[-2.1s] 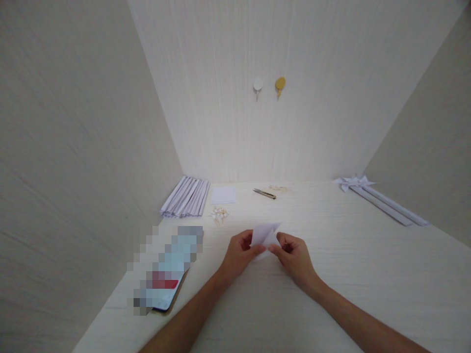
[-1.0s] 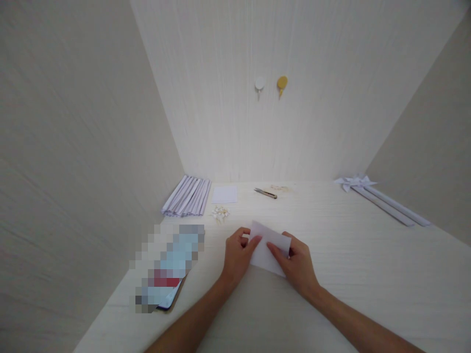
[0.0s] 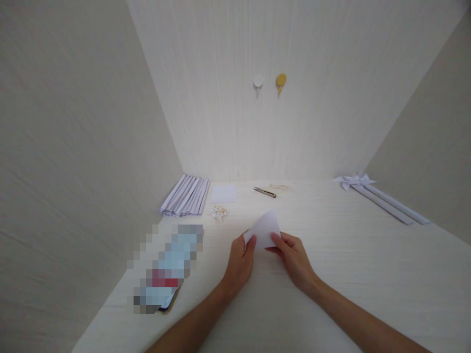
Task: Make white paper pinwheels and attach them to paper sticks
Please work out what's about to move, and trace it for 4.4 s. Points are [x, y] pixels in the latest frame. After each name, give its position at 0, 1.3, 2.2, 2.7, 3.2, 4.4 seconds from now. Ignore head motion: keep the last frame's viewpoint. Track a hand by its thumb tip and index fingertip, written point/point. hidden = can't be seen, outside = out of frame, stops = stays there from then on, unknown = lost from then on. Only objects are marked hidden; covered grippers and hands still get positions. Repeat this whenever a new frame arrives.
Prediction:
white paper square: [263, 232] [268, 243] [266, 249] [277, 267] [271, 269] [267, 233]
left hand: [257, 234]/[263, 235] [267, 260]/[273, 231] [265, 239]/[272, 252] [272, 251]/[281, 272] [270, 254]/[276, 268] [265, 245]/[263, 243]
right hand: [271, 235]/[262, 239] [274, 232]/[267, 241] [269, 240]/[266, 239] [286, 235]/[270, 237] [292, 269]/[266, 247] [273, 232]/[276, 235]

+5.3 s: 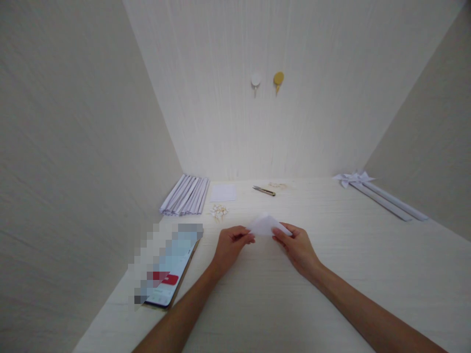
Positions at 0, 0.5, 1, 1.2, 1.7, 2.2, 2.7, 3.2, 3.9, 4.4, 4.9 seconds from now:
white paper square: [266, 227] [262, 227] [267, 232] [268, 232] [269, 240] [267, 240] [261, 239] [269, 248] [273, 251] stops
left hand: [254, 235]/[254, 241] [248, 228]/[248, 238] [254, 233]/[254, 241] [255, 234]/[254, 241] [257, 241]/[254, 241] [252, 233]/[250, 233] [257, 233]/[260, 244] [266, 243]/[264, 249] [272, 253]/[270, 253] [271, 252]/[271, 256] [273, 254]/[271, 258]
right hand: [272, 229]/[269, 225] [270, 230]/[267, 234] [266, 239]/[270, 222] [266, 238]/[269, 230] [271, 233]/[271, 245] [269, 237]/[274, 248] [257, 249]/[259, 253] [272, 231]/[271, 231] [274, 235]/[274, 235] [274, 234]/[276, 232] [277, 234]/[279, 235]

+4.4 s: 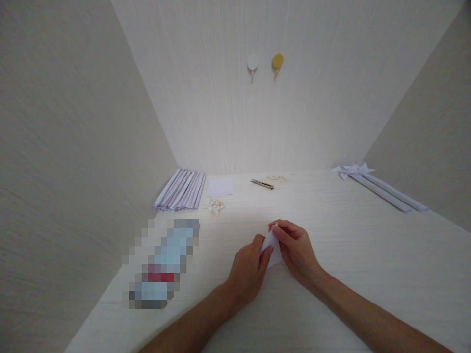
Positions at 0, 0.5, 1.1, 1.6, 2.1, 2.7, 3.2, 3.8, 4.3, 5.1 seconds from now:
white paper square: [272, 247] [273, 248] [274, 249] [274, 250] [273, 253] [271, 232] [266, 232] stops
left hand: [269, 247]/[268, 250] [271, 249]/[269, 253] [271, 249]/[268, 253] [271, 248]/[268, 254] [272, 248]/[271, 249] [257, 237]/[256, 223] [247, 224]/[251, 220] [242, 219]/[246, 218] stops
right hand: [272, 229]/[274, 226] [275, 228]/[277, 230] [274, 226]/[275, 230] [270, 228]/[275, 235] [268, 228]/[274, 236] [281, 214]/[283, 224] [280, 216]/[280, 223] [272, 223]/[269, 219] [260, 235]/[267, 244] [259, 237]/[268, 245]

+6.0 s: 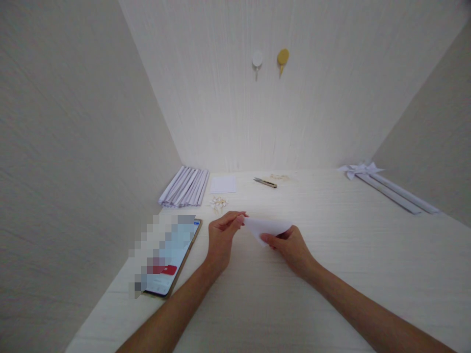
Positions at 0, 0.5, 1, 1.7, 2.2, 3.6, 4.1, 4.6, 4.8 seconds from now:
left hand: [243, 217]/[247, 215] [240, 216]/[243, 220] [244, 217]/[252, 211] [242, 215]/[250, 217] [234, 213]/[239, 208] [244, 215]/[253, 212] [246, 216]/[255, 218] stops
right hand: [261, 236]/[269, 242] [260, 236]/[269, 243] [260, 235]/[269, 243] [259, 238]/[264, 241] [263, 231]/[272, 240] [282, 214]/[271, 214] [268, 226]/[268, 219] stops

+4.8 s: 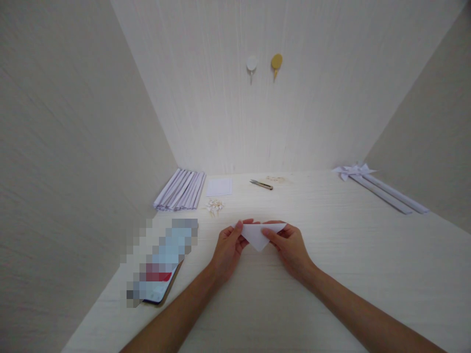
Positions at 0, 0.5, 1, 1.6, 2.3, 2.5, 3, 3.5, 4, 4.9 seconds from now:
left hand: [243, 220]/[252, 223] [238, 218]/[251, 223] [255, 231]/[249, 223] [253, 228]/[246, 224] [252, 227]/[244, 223] [252, 227]/[245, 223] [252, 227]/[244, 222] [253, 228]/[245, 222] [252, 227]/[244, 222] [238, 217]/[245, 220]
right hand: [263, 230]/[263, 225] [263, 231]/[262, 226] [260, 233]/[261, 229] [259, 233]/[257, 228] [265, 227]/[262, 225] [265, 227]/[262, 224] [265, 227]/[261, 224] [264, 227]/[262, 225] [267, 224]/[261, 225] [273, 218]/[264, 222]

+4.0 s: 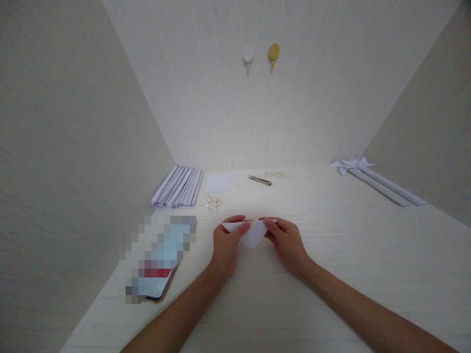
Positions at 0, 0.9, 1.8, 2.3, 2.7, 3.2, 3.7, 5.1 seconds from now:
white paper square: [252, 232] [251, 229] [252, 230] [255, 228] [264, 245] [262, 245] [263, 235] [268, 239]
left hand: [250, 222]/[243, 217] [236, 212]/[243, 215] [234, 211]/[243, 216] [240, 217]/[238, 222] [261, 238]/[254, 253] [259, 235]/[249, 252] [253, 230]/[251, 244] [258, 234]/[256, 250]
right hand: [265, 219]/[259, 220] [271, 213]/[262, 217] [272, 214]/[265, 220] [274, 212]/[266, 220] [269, 216]/[267, 230] [267, 217]/[271, 233] [274, 211]/[276, 228] [276, 213]/[274, 224]

